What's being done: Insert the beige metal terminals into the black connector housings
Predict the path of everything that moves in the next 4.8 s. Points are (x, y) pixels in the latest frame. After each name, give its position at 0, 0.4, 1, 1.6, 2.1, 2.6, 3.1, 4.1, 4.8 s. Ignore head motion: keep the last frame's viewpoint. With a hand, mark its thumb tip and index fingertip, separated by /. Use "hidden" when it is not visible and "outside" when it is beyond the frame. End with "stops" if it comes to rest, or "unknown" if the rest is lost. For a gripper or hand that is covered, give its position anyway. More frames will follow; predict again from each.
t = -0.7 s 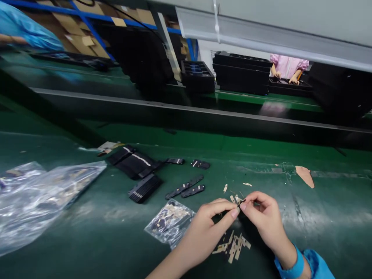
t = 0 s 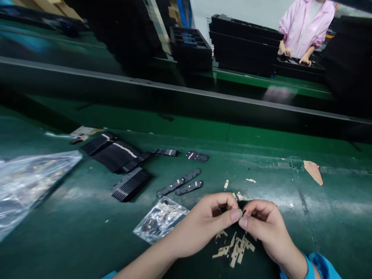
black connector housing: (189, 188) (189, 188) (192, 183) (195, 179) (221, 209) (221, 191) (228, 201) (230, 210) (230, 210)
small beige and black terminal: (242, 213) (241, 212) (247, 209) (250, 203) (244, 183) (243, 188) (242, 196) (237, 203) (237, 204)
left hand: (245, 211)/(231, 225) (240, 207)/(231, 222) (220, 199)/(220, 200) (193, 181)/(191, 188) (220, 201)/(218, 214) (224, 200)/(221, 207) (226, 213)/(226, 188) (228, 220)/(235, 196) (228, 223)/(237, 197)
right hand: (237, 223)/(241, 223) (237, 220)/(241, 220) (245, 214)/(248, 220) (250, 204)/(253, 211) (241, 210)/(246, 186) (241, 202)/(246, 189) (235, 202)/(239, 205) (236, 207)/(238, 211) (236, 207)/(238, 211)

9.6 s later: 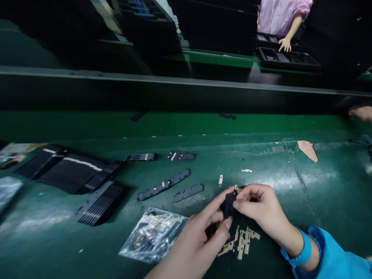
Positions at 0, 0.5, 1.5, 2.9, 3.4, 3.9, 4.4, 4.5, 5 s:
black connector housing: (229, 206) (230, 206) (230, 214) (229, 233) (227, 231) (230, 234) (229, 248) (228, 235) (217, 234)
left hand: (228, 219)/(232, 188) (228, 217)/(231, 189) (227, 225)/(231, 192) (229, 217)/(243, 200) (230, 216)/(242, 200) (230, 222)/(244, 208) (231, 238)/(246, 230) (224, 226)/(234, 209) (222, 212)/(233, 194)
right hand: (232, 206)/(235, 203) (232, 205)/(235, 204) (230, 208)/(236, 206) (242, 205)/(247, 202) (243, 214)/(246, 203) (243, 202)/(248, 208) (240, 211)/(247, 206) (241, 199)/(249, 209) (227, 213)/(241, 224)

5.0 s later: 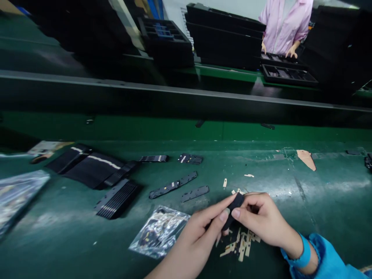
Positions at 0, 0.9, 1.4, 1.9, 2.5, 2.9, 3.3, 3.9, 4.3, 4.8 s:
black connector housing: (233, 211) (272, 128) (286, 133) stops
small beige and black terminal: hidden hidden hidden (225, 234) (231, 217) (236, 210) stops
left hand: (227, 211)/(236, 197) (227, 207)/(235, 199) (196, 200)/(197, 194) (219, 231)/(217, 237) (228, 208)/(221, 218) (234, 212)/(243, 217) (230, 216)/(240, 221) (227, 212)/(238, 220) (230, 209)/(235, 211) (228, 212)/(238, 220)
right hand: (231, 213)/(243, 225) (279, 120)/(282, 120) (230, 211)/(229, 209) (231, 233)/(232, 235) (234, 219)/(231, 231) (240, 210)/(236, 219) (240, 212)/(235, 221) (239, 211)/(234, 219) (241, 210)/(236, 217) (239, 213)/(235, 222)

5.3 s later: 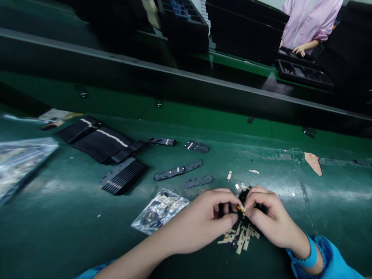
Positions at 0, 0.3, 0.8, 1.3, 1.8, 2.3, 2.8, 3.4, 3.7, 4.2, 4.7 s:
small beige and black terminal: (242, 209) (241, 210) (240, 207) (233, 187) (245, 207) (242, 202) (243, 202) (245, 204) (242, 206) (243, 204) (250, 197)
left hand: (235, 216)/(242, 216) (238, 210)/(238, 221) (234, 211)/(240, 219) (232, 192)/(229, 198) (240, 203)/(243, 230) (239, 206)/(236, 221) (240, 206)/(238, 222) (245, 205)/(240, 210) (247, 203)/(236, 211) (250, 201)/(237, 212) (193, 186)/(191, 187)
right hand: (248, 210)/(249, 221) (248, 210)/(249, 221) (244, 208)/(241, 213) (250, 192)/(250, 200) (249, 205)/(250, 210) (245, 202)/(246, 200) (244, 202)/(245, 204) (243, 207)/(246, 210) (241, 212)/(244, 214) (240, 211)/(243, 216) (248, 203)/(251, 206)

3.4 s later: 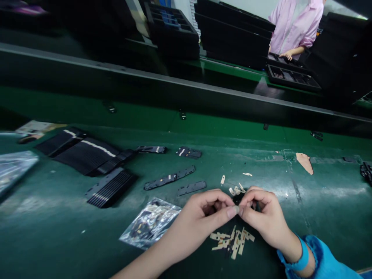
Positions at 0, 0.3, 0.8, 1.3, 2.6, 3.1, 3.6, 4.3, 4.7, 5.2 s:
black connector housing: (192, 188) (192, 188) (192, 188) (192, 191) (234, 196) (230, 192) (233, 196) (235, 200) stops
small beige and black terminal: (238, 208) (235, 210) (235, 207) (242, 200) (241, 193) (237, 204) (232, 217) (242, 196) stops
left hand: (237, 209)/(233, 214) (240, 206)/(230, 215) (242, 204)/(231, 216) (185, 194)/(184, 195) (234, 212)/(238, 196) (229, 201)/(231, 189) (230, 204)/(236, 193) (235, 212)/(233, 182) (235, 211)/(235, 185) (235, 213)/(237, 185)
right hand: (237, 211)/(239, 214) (234, 215)/(237, 218) (233, 215)/(236, 220) (240, 207)/(244, 209) (241, 197)/(241, 199) (236, 210)/(238, 211) (229, 224)/(233, 224) (244, 201)/(244, 199) (244, 201)/(245, 200) (243, 202)/(245, 202)

